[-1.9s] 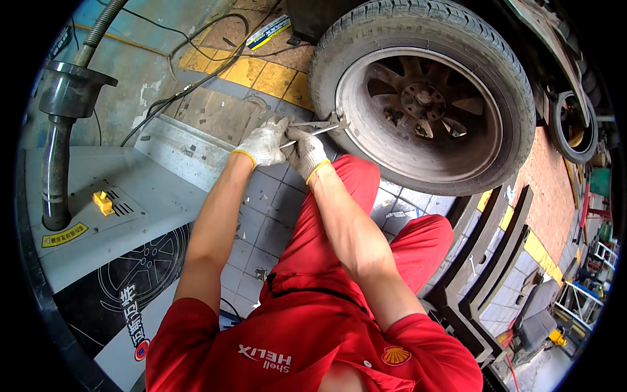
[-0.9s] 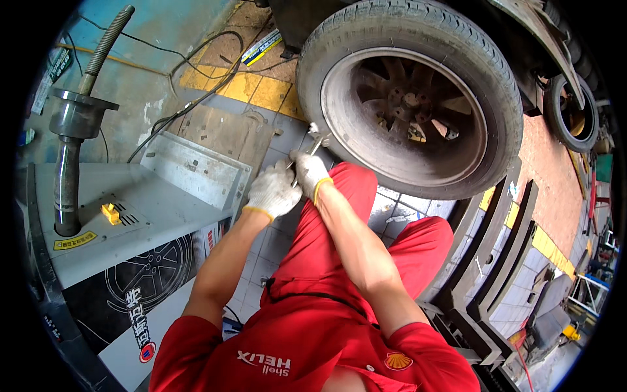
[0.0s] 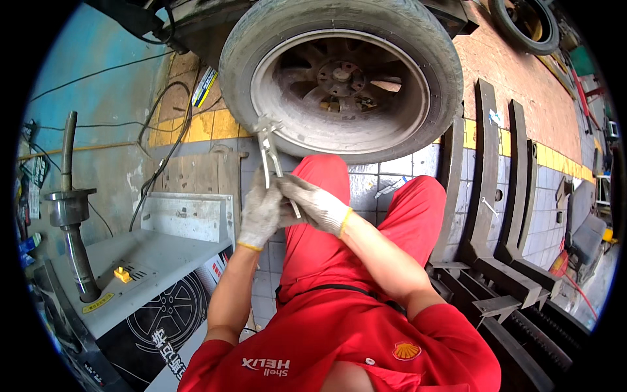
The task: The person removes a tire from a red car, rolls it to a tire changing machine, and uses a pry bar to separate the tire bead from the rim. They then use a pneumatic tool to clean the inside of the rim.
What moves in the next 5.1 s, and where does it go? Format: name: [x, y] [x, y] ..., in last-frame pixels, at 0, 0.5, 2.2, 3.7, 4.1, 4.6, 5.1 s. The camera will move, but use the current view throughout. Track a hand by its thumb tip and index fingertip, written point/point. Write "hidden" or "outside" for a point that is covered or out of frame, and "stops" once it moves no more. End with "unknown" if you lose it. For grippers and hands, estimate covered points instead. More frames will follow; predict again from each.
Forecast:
metal wheel weight pliers: [271, 157] [368, 171] [284, 69] [273, 84] [277, 71] [301, 119] [328, 133]
left hand: [280, 185]/[278, 170] [348, 201]/[357, 173] outside outside outside outside outside
right hand: [283, 182]/[274, 181] [345, 190]/[335, 185] [264, 106]/[268, 101] [267, 112]/[272, 110] [256, 120]/[260, 115] [297, 144]/[296, 143] [314, 146]/[316, 154]

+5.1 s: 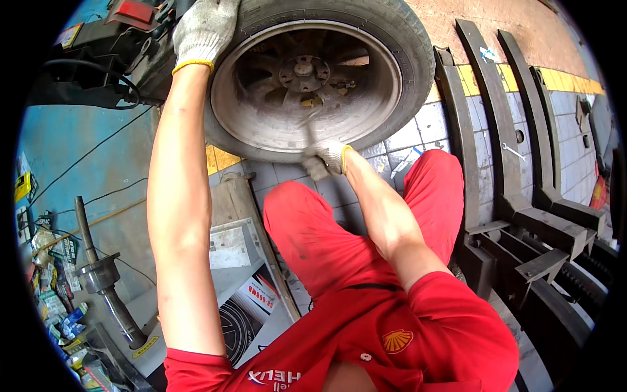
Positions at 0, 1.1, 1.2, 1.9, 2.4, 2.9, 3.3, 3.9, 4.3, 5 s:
metal wheel weight pliers: [312, 135] [365, 113] [364, 115] [362, 113] [354, 112] [399, 36] hidden outside stops
car wheel with tire and alloy rim: [309, 73] [302, 84] [302, 87] [289, 85] [286, 89] [297, 72] [296, 69] [288, 75] [286, 75] [286, 82]
blue angle grinder: hidden hidden hidden hidden hidden [169, 5] [169, 5] outside [177, 1] [74, 122]
left hand: outside outside outside outside outside outside outside [177, 5]/[176, 15] [192, 8]/[172, 19] [92, 156]/[74, 155]
right hand: [302, 152]/[306, 160] [356, 141]/[356, 146] [355, 141]/[355, 146] [351, 117]/[336, 128] [352, 120]/[351, 133] [380, 100]/[382, 69] unknown

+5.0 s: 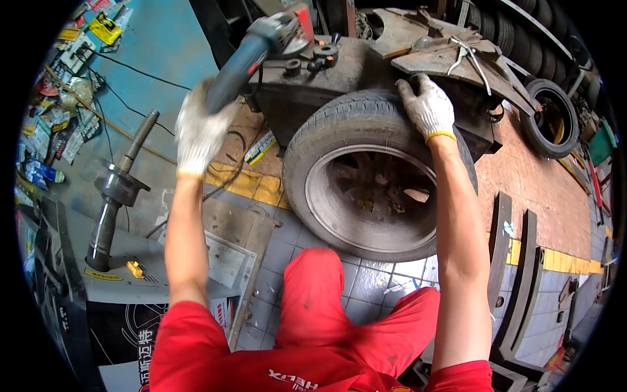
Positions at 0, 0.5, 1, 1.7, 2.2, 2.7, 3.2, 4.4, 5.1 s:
car wheel with tire and alloy rim: [374, 178] [391, 179] [391, 179] [391, 179] [397, 176] [393, 191] [401, 213] stops
blue angle grinder: [245, 61] [342, 168] [457, 233] [458, 328] [388, 302] [374, 245] [369, 238] [371, 233] [368, 231]
left hand: [234, 101]/[214, 79] [329, 232]/[301, 202] [419, 287]/[417, 253] [420, 386]/[405, 365] [429, 104]/[426, 93] [449, 154]/[451, 134] [466, 190]/[482, 177] [461, 179]/[476, 170] [458, 179]/[475, 171]
right hand: [398, 81]/[415, 79] [322, 219]/[373, 172] [438, 239]/[461, 226] [446, 329]/[445, 328] [370, 310]/[378, 313] [360, 259]/[373, 264] [360, 252]/[368, 253] [361, 245]/[367, 247] [358, 241]/[364, 245]

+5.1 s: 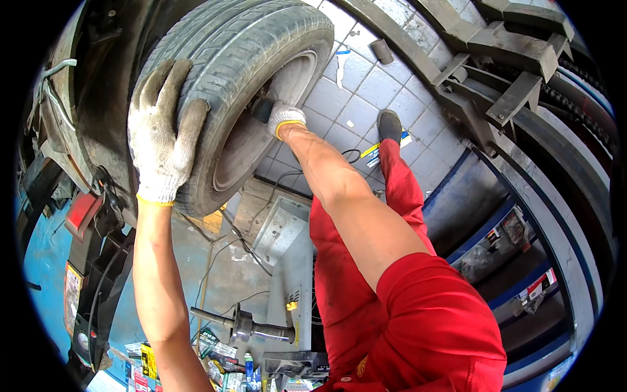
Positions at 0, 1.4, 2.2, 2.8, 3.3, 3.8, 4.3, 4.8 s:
blue angle grinder: [264, 110] [259, 117] [261, 115] [263, 121] [270, 124] [276, 118] [279, 108] [288, 117]
left hand: [194, 102]/[184, 63] [191, 104]/[179, 66] [186, 115]/[176, 75] [191, 111]/[179, 74] [192, 109]/[178, 71] [201, 89]/[190, 49] [180, 73]/[171, 40] [183, 55]/[176, 24]
right hand: [273, 122]/[279, 110] [266, 133]/[271, 119] [270, 130]/[276, 118] [265, 139]/[275, 127] [275, 138]/[284, 122] [288, 128]/[294, 112] [285, 124]/[293, 112] [292, 132]/[303, 118]

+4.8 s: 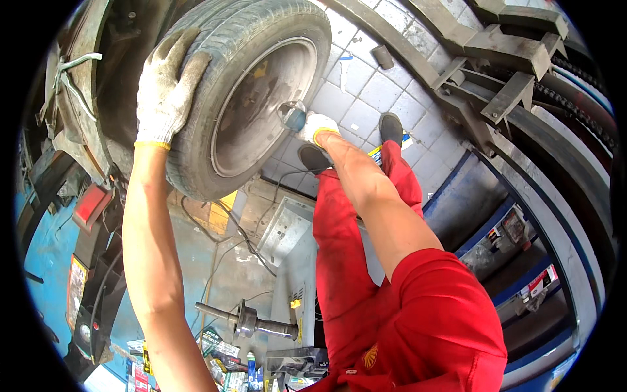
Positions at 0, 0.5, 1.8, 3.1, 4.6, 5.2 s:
car wheel with tire and alloy rim: [245, 98] [250, 92] [232, 95] [228, 91] [236, 95] [229, 95]
blue angle grinder: [295, 119] [306, 104] [303, 88] [294, 110] [300, 120] [288, 117]
left hand: [202, 57]/[194, 29] [209, 49]/[201, 22] [229, 45]/[209, 20] [232, 39]/[213, 14] [207, 57]/[194, 32] [204, 69]/[189, 42]
right hand: [298, 133]/[308, 119] [309, 118]/[317, 108] [303, 106]/[316, 92] [294, 127]/[304, 117] [296, 138]/[308, 130] [285, 135]/[296, 129]

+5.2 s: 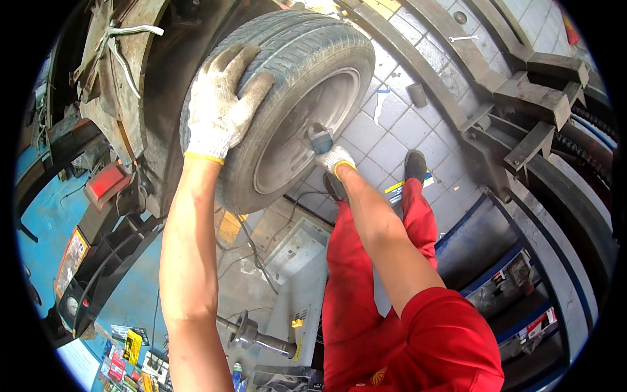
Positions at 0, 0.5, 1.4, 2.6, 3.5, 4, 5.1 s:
car wheel with tire and alloy rim: [284, 110] [285, 112] [286, 110] [303, 118] [305, 112] [296, 114] [297, 121]
blue angle grinder: [321, 142] [307, 147] [334, 181] [361, 192] [309, 170] [307, 155] [303, 180]
left hand: [266, 79]/[254, 48] [261, 80]/[250, 50] [228, 80]/[218, 55] [265, 99]/[234, 61] [270, 97]/[237, 59] [268, 100]/[234, 62] [270, 109]/[237, 70]
right hand: [316, 159]/[326, 156] [302, 164]/[314, 152] [329, 203]/[337, 191] [353, 218]/[366, 201] [305, 188]/[310, 181] [303, 169]/[313, 160] [302, 197]/[305, 192]

